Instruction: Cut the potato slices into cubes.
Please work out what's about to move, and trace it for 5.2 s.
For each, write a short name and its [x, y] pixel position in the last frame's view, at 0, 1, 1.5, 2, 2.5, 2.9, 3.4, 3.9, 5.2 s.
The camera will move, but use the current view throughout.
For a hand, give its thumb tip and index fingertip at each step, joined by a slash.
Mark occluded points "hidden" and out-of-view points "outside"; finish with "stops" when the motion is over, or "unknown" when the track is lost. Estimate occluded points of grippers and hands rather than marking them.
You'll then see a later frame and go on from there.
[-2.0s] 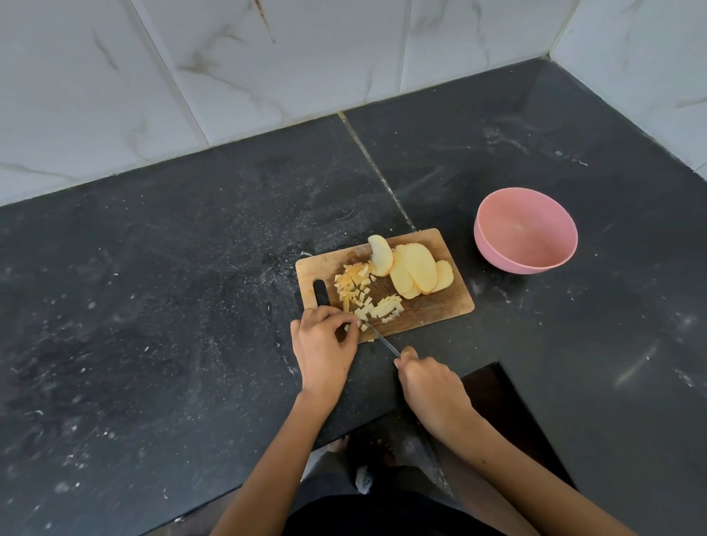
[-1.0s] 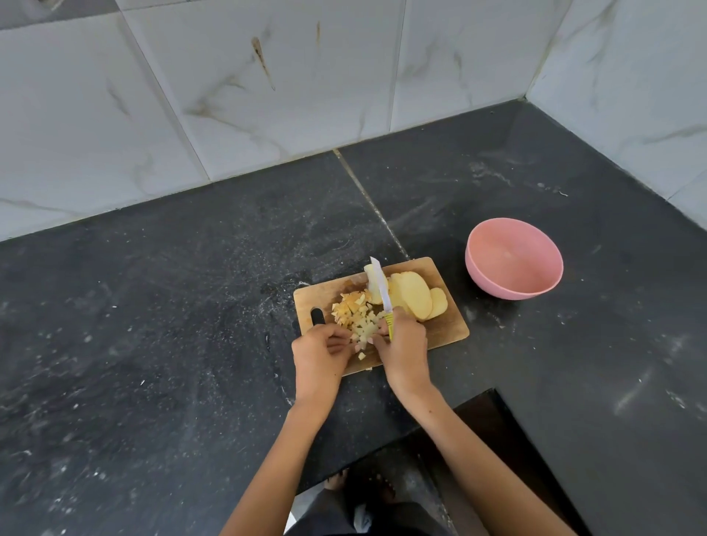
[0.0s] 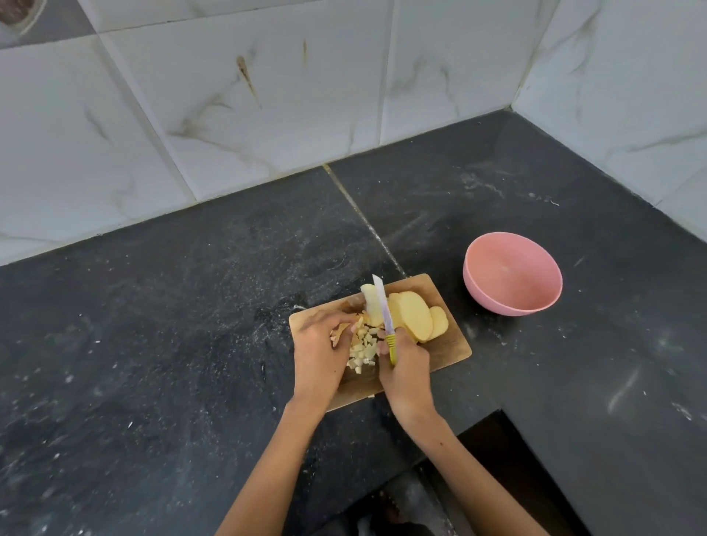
small knife with yellow handle: [388, 324] [416, 330] [399, 316] [407, 306] [441, 326] [430, 322] [418, 353] [411, 361] [417, 380]
half-round potato slice: [371, 303] [363, 296] [328, 314] [339, 319] [376, 334] [393, 352] stops
left hand: [353, 328]/[358, 318] [352, 306]/[356, 306] [315, 325]/[313, 315] [325, 327]/[324, 322] [366, 341]/[366, 339] [400, 380]/[396, 375] [400, 381]/[390, 355] [392, 380]/[387, 359] [397, 376]/[397, 374]
right hand: [380, 343]/[386, 331] [410, 358]/[404, 356] [390, 336]/[395, 322] [395, 329]/[394, 315] [413, 336]/[415, 331] [404, 347]/[415, 340] [419, 357]/[420, 364] [417, 380]/[416, 370] [420, 391]/[424, 392]

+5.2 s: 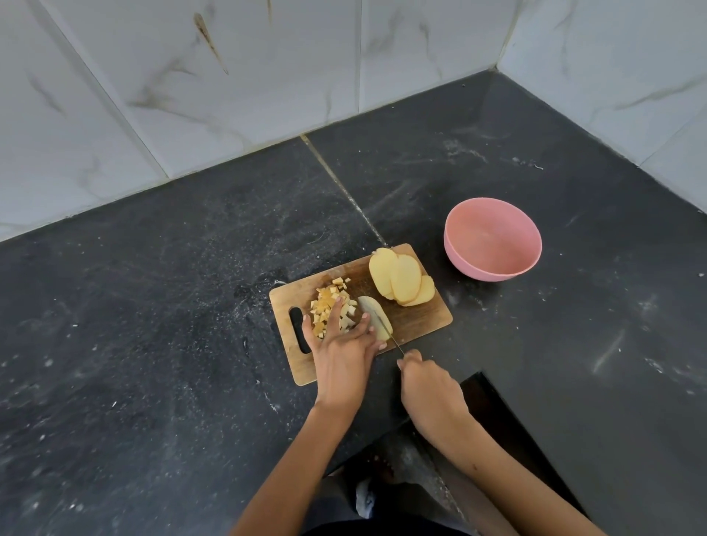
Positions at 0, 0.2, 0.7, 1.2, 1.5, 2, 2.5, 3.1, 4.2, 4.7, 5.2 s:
small knife with yellow handle: [399, 348] [413, 367] [393, 328] [384, 330] [404, 365] [394, 342] [401, 363] [416, 375] [395, 358] [415, 380] [436, 375]
left hand: [379, 345]/[378, 343] [379, 348]/[378, 340] [371, 348]/[371, 350] [367, 352]/[372, 351] [369, 353]/[371, 348] [366, 349]/[366, 351] [370, 349]/[364, 346] [367, 347]/[363, 346] [367, 349]/[363, 351] [363, 347]/[363, 347] [346, 336]/[347, 335]
right hand: [401, 358]/[405, 359] [413, 374]/[419, 382] [388, 331]/[393, 339] [389, 343]/[389, 338] [405, 374]/[412, 378] [392, 348]/[396, 357] [401, 369]/[406, 370] [415, 378]/[420, 389] [399, 364]/[402, 366] [416, 386]/[422, 388] [434, 381]/[435, 399]

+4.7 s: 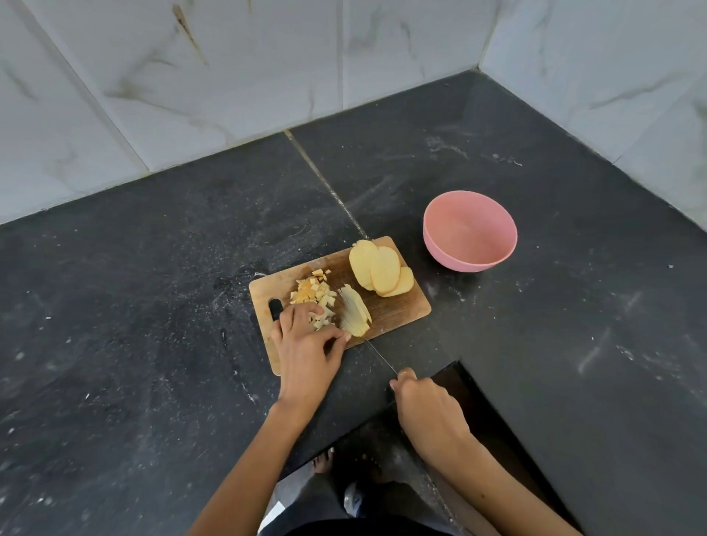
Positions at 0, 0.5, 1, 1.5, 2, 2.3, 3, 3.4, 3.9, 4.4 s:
small knife with yellow handle: [392, 368] [412, 362] [409, 351] [413, 344] [405, 333] [408, 327] [405, 314] [400, 317] [383, 322] [387, 344]
half-round potato slice: [353, 312] [353, 311] [355, 312] [359, 314] [366, 313] stops
left hand: [342, 337]/[341, 337] [324, 326]/[325, 325] [353, 319]/[370, 287] [357, 319]/[366, 309] [364, 314]/[370, 302] [359, 323]/[360, 309] [363, 303]/[369, 297] [368, 300]/[376, 294] [364, 329]/[367, 320] [364, 329]/[365, 322]
right hand: [392, 373]/[400, 376] [410, 368]/[412, 386] [406, 359]/[407, 379] [410, 351]/[412, 369] [402, 339]/[405, 358] [404, 335]/[407, 353] [402, 320]/[410, 333] [398, 325]/[404, 340] [380, 331]/[381, 344] [381, 355]/[385, 360]

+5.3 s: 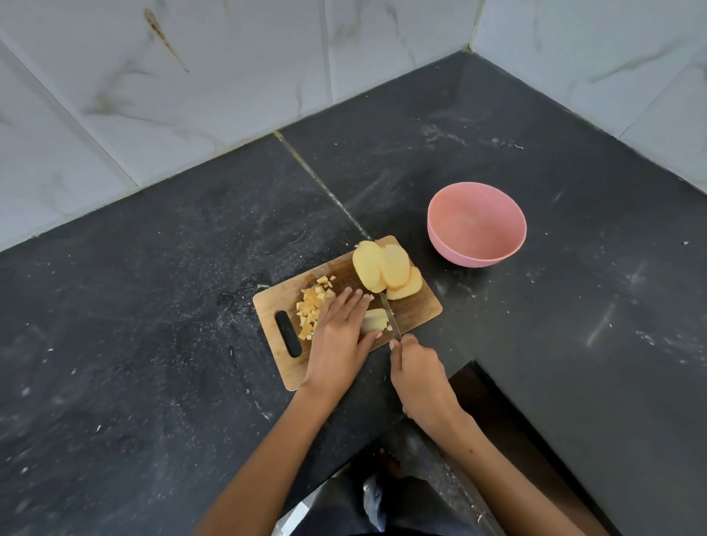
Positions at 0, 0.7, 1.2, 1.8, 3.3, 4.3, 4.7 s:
small knife with yellow handle: [394, 327] [386, 330] [400, 375] [382, 330] [397, 376] [386, 376] [378, 346]
left hand: [375, 331]/[366, 298] [372, 332]/[376, 321] [372, 333]/[374, 319] [367, 335]/[369, 323] [361, 339]/[365, 335] [349, 329]/[356, 325] [350, 328]/[354, 323]
right hand: [390, 339]/[391, 350] [385, 350]/[389, 346] [393, 384]/[396, 393] [381, 347]/[385, 344] [391, 385]/[395, 392] [382, 389]/[386, 396] [374, 355]/[380, 362]

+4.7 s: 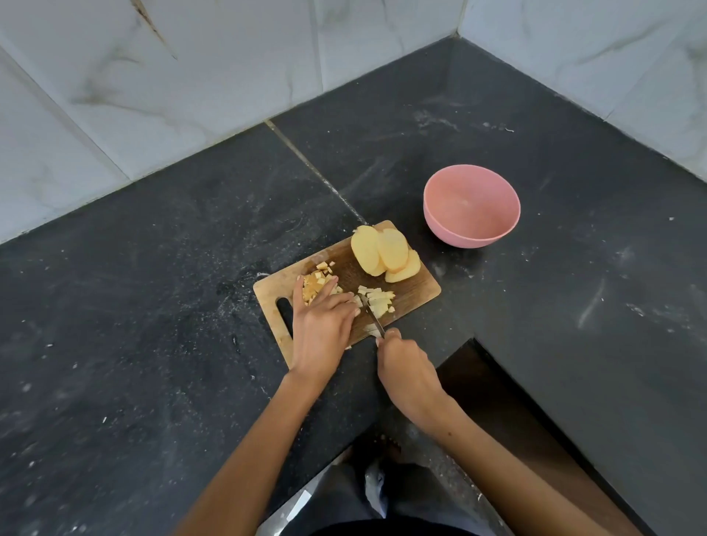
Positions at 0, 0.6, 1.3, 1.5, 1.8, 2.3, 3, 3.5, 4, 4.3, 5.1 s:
small knife with yellow handle: [380, 328] [403, 327] [398, 325] [385, 322] [368, 320] [376, 336] [388, 326] [411, 329] [384, 307] [392, 341] [411, 304]
half-round potato slice: [374, 302] [376, 301] [374, 301] [370, 302] [372, 303] [371, 302] [371, 304] [369, 303] [359, 308] [366, 311] [344, 310]
left hand: [352, 312]/[356, 306] [377, 329]/[373, 331] [358, 307]/[357, 310] [342, 302]/[342, 299] [344, 312]/[347, 309] [346, 308]/[343, 309] [348, 309]/[348, 307] [333, 296]/[334, 292] [340, 309]/[335, 299] [354, 316]/[353, 304] [332, 290]/[331, 284]
right hand: [377, 336]/[382, 344] [401, 337]/[404, 349] [397, 335]/[398, 347] [383, 332]/[387, 343] [366, 332]/[371, 335] [379, 348]/[382, 348] [388, 332]/[390, 345] [407, 337]/[407, 354] [381, 322]/[385, 328] [389, 348]/[393, 359] [410, 313]/[417, 317]

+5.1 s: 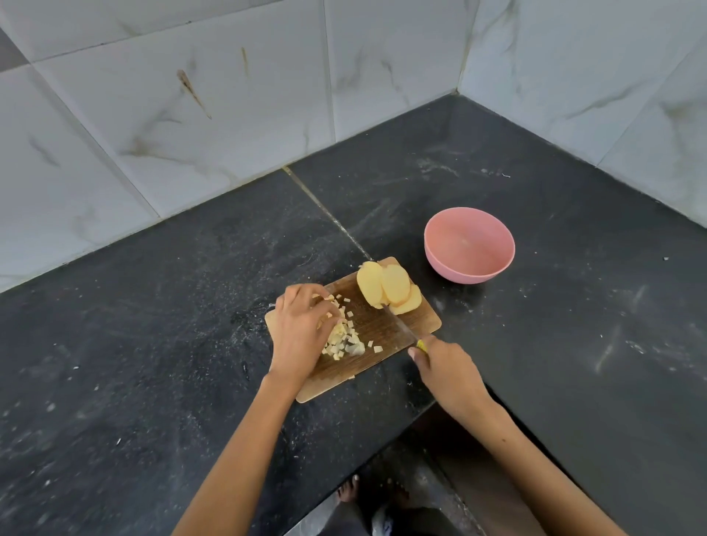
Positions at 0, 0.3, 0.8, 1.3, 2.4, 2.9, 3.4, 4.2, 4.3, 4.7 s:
small knife with yellow handle: [412, 336] [388, 312] [360, 309] [413, 275] [400, 296] [398, 337] [390, 335] [403, 343] [394, 338] [389, 340]
half-round potato slice: [349, 340] [349, 340] [336, 336] hidden [349, 325] hidden hidden hidden hidden hidden
oval potato slice: [395, 284] [395, 284] [395, 284] [394, 280] [372, 333] stops
heap of diced potato: [340, 325] [340, 325] [323, 321] hidden [330, 308] stops
left hand: [337, 321]/[337, 315] [326, 323]/[337, 312] [313, 335]/[323, 319] [359, 295]/[361, 283] [339, 318]/[342, 309] [384, 338]/[379, 315] [376, 376]/[368, 349] [380, 353]/[374, 325] [378, 365]/[369, 340] [379, 361]/[369, 343]
right hand: [410, 344]/[418, 348] [377, 346]/[383, 332] [347, 349]/[357, 327] [392, 300]/[403, 288] [382, 317]/[394, 310] [398, 342]/[400, 350] [387, 347]/[390, 346] [400, 349]/[402, 365] [392, 344]/[394, 360] [390, 353]/[395, 350]

